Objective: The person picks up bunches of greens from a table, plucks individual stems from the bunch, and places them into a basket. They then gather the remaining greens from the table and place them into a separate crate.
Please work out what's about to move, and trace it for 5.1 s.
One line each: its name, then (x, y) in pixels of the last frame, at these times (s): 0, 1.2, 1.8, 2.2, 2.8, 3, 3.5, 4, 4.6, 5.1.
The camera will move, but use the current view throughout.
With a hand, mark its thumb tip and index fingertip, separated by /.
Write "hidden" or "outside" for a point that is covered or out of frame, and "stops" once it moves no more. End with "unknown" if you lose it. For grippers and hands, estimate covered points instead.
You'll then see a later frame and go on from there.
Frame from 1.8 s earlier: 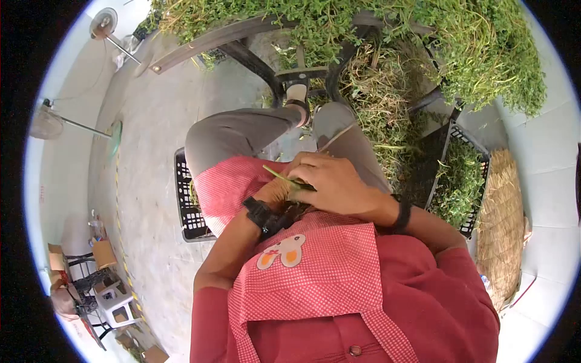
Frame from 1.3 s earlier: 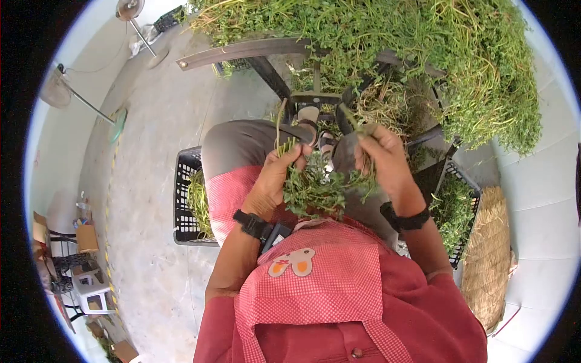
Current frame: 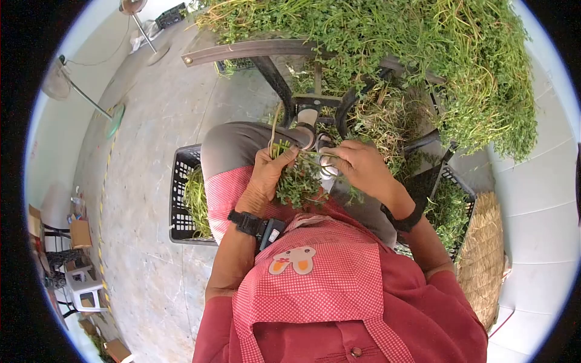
bunch of leafy greens: (298, 178) (310, 173) (317, 176) (303, 174) (306, 177) (316, 179) (302, 177) (306, 177) (299, 174) (308, 176)
left hand: (297, 148)/(295, 159) (305, 148)/(305, 156) (309, 148)/(310, 156) (288, 143)/(290, 151) (301, 148)/(301, 157) (312, 150)/(308, 160) (287, 142)/(292, 146) (292, 144)/(297, 153) (290, 147)/(292, 155) (295, 145)/(298, 151)
right hand: (335, 162)/(328, 151) (342, 143)/(341, 140) (348, 141)/(348, 142) (369, 132)/(366, 124) (340, 144)/(341, 144) (351, 137)/(349, 140) (395, 125)/(386, 118) (336, 164)/(328, 155) (382, 131)/(375, 134) (344, 170)/(337, 162)

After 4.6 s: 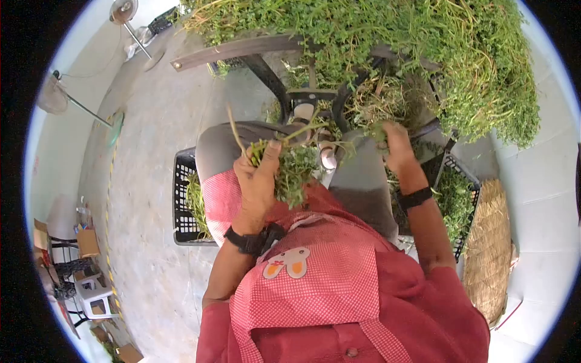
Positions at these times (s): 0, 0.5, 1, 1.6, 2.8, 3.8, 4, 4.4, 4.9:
bunch of leafy greens: (290, 172) (300, 174) (293, 172) (147, 185) (305, 186) (312, 183) (318, 180) (322, 180) (321, 176)
left hand: (280, 145)/(282, 154) (285, 143)/(288, 149) (276, 144)/(275, 146) (133, 159)/(137, 166) (291, 148)/(304, 142) (289, 141)/(310, 138) (290, 143)/(312, 139) (305, 164)/(313, 152) (289, 153)/(296, 146)
right hand: (377, 123)/(370, 126) (339, 165)/(331, 157) (343, 140)/(343, 135) (385, 172)/(394, 149) (322, 154)/(316, 147) (299, 170)/(296, 160) (313, 160)/(305, 154) (327, 151)/(318, 152) (325, 154)/(321, 146)

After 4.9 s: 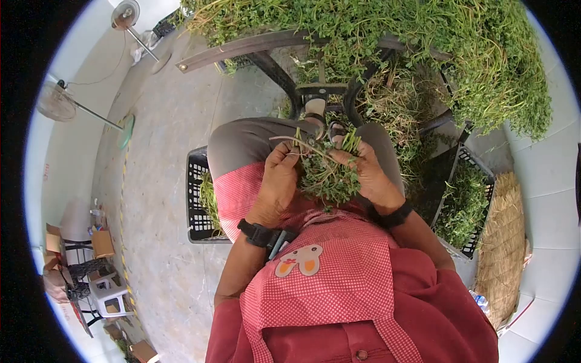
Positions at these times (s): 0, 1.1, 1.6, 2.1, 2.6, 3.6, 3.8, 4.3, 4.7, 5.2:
bunch of leafy greens: (332, 172) (365, 167) (340, 182) (337, 181) (329, 181) (336, 179) (341, 172) (346, 185) (327, 190) (340, 187)
thin branching green stem: (301, 152) (282, 161) (294, 162) (292, 159) (296, 152) hidden hidden (292, 176) (292, 174) (303, 163)
left hand: (299, 150)/(306, 142) (258, 139)/(266, 136) (282, 142)/(291, 138) (294, 147)/(304, 138) (300, 147)/(308, 139) (306, 147)/(313, 153) (301, 147)/(308, 152) (270, 136)/(284, 140) (279, 137)/(293, 142) (309, 155)/(314, 161)
right hand: (336, 151)/(331, 142) (353, 150)/(356, 144) (321, 164)/(325, 152) (329, 162)/(329, 157) (314, 160)/(313, 156) (324, 155)/(321, 146) (345, 136)/(340, 137) (326, 174)/(325, 161) (305, 186)/(314, 171) (325, 171)/(325, 164)

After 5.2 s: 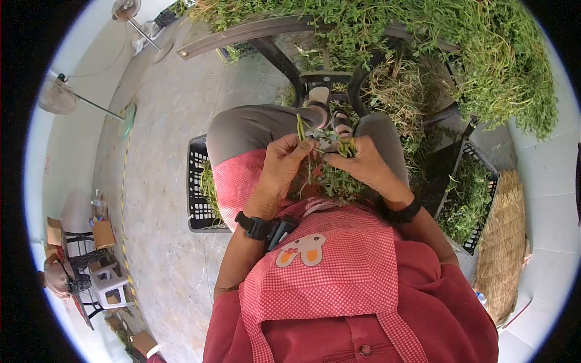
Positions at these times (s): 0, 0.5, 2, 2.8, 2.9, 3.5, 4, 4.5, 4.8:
bunch of leafy greens: (343, 176) (366, 160) (346, 170) (389, 208) (392, 210) (418, 229) (494, 174) (505, 210) hidden
thin branching green stem: (306, 150) (298, 148) (327, 132) (382, 157) (382, 159) (354, 175) (292, 147) (310, 143) (306, 140)
left hand: (312, 142)/(317, 148) (289, 129)/(301, 136) (326, 127)/(332, 134) (408, 200)/(365, 143) (409, 203)/(365, 143) (359, 141)/(362, 155) (280, 103)/(279, 124) (300, 104)/(308, 109) (297, 99)/(306, 101)
right hand: (328, 158)/(329, 151) (357, 137)/(352, 133) (340, 152)/(350, 142) (385, 179)/(378, 177) (387, 185)/(382, 182) (415, 196)/(406, 203) (518, 162)/(509, 160) (505, 201)/(505, 207) (485, 227)/(491, 224)

